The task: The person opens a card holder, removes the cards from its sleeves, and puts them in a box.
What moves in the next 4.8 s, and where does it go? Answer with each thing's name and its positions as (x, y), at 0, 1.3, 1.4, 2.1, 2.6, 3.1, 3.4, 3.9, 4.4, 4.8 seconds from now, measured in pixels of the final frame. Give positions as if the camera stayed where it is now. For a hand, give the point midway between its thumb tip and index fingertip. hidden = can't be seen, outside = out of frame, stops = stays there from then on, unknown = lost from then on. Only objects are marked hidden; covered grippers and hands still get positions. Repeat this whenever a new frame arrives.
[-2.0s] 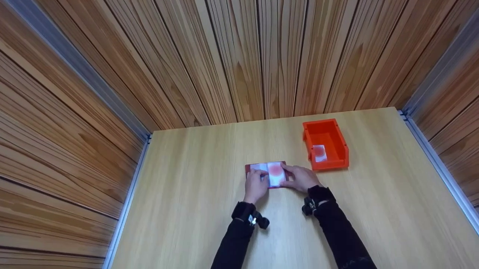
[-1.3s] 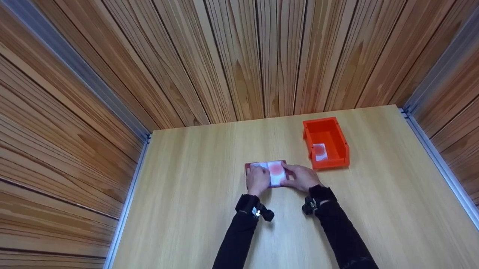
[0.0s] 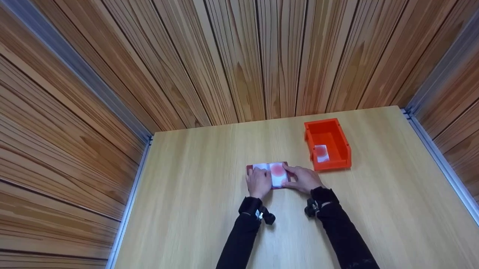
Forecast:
white card with red spots: (278, 174) (271, 173) (269, 174) (262, 173) (269, 164) (272, 162) (271, 162) (274, 164) (276, 165) (291, 154)
left hand: (272, 174) (268, 174) (265, 175) (259, 174) (265, 166) (268, 164) (268, 165) (272, 167) (268, 170) (266, 175)
right hand: (287, 175) (287, 176) (287, 176) (288, 176) (287, 176) (286, 176) (289, 166) (282, 159) (284, 161) (300, 151)

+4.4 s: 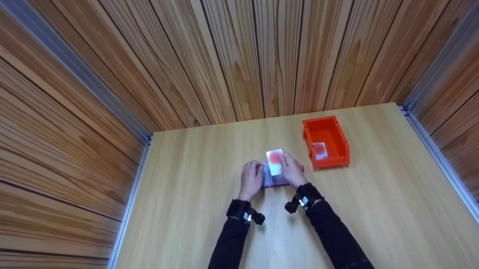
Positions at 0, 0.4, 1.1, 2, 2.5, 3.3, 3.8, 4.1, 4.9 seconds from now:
white card with red spots: (275, 162) (290, 151) (334, 134) (330, 147) (326, 148) (320, 147) (326, 150) stops
right hand: (283, 158) (299, 148) (343, 134) (336, 151) (338, 151) (328, 140) (288, 165) (283, 172) (287, 174)

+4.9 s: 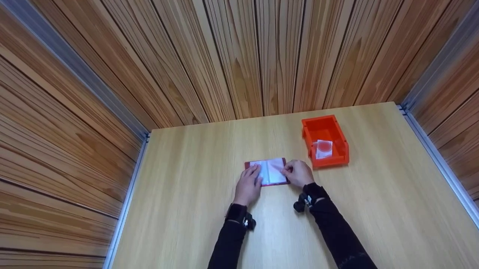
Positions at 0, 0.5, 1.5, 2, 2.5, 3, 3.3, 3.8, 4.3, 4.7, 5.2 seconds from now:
left hand: (263, 172) (258, 163) (261, 172) (261, 172) (261, 172) (261, 172) (263, 171) (276, 169) stops
right hand: (286, 172) (275, 174) (272, 175) (287, 171) stops

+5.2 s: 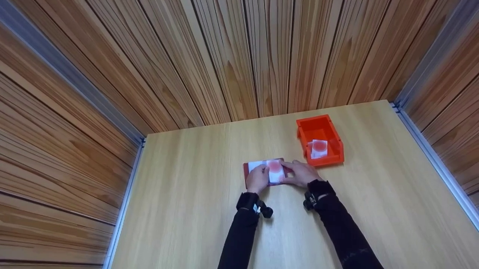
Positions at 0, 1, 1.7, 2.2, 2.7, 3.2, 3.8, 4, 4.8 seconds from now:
white card with red spots: (275, 170) (265, 172) (255, 173) (255, 169) (258, 157) (262, 158) (265, 160) (265, 162) (291, 142)
left hand: (273, 170) (261, 172) (253, 172) (252, 169) (255, 159) (259, 160) (263, 162) (263, 164) (264, 175)
right hand: (283, 172) (284, 172) (283, 172) (283, 172) (284, 172) (285, 168) (275, 159) (273, 161) (298, 141)

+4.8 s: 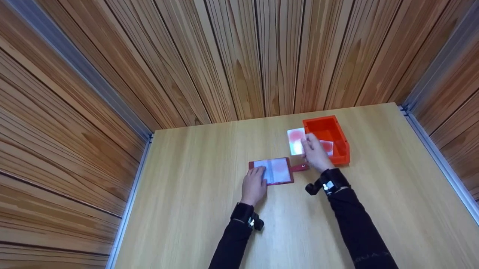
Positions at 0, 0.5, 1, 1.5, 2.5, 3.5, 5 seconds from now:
white card with red spots: (297, 141) (318, 135) (332, 137) (329, 146) (324, 150) stops
right hand: (304, 140) (326, 135) (341, 136) (337, 150) (341, 153) (287, 159) (284, 168)

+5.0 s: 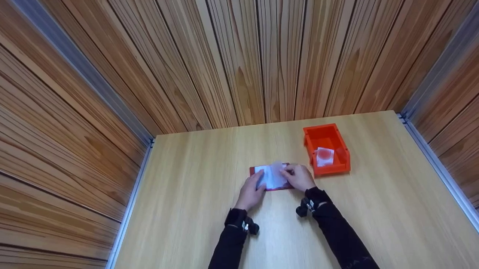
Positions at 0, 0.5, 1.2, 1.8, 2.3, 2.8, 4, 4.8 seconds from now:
white card with red spots: hidden (280, 173) (280, 173) (280, 173) (280, 173) (280, 173) (281, 174) (258, 174)
left hand: (267, 177) (261, 170) (266, 179) (266, 179) (266, 179) (266, 179) (281, 178) (256, 176)
right hand: (285, 174) (275, 178) (272, 183) (281, 178) (289, 177) stops

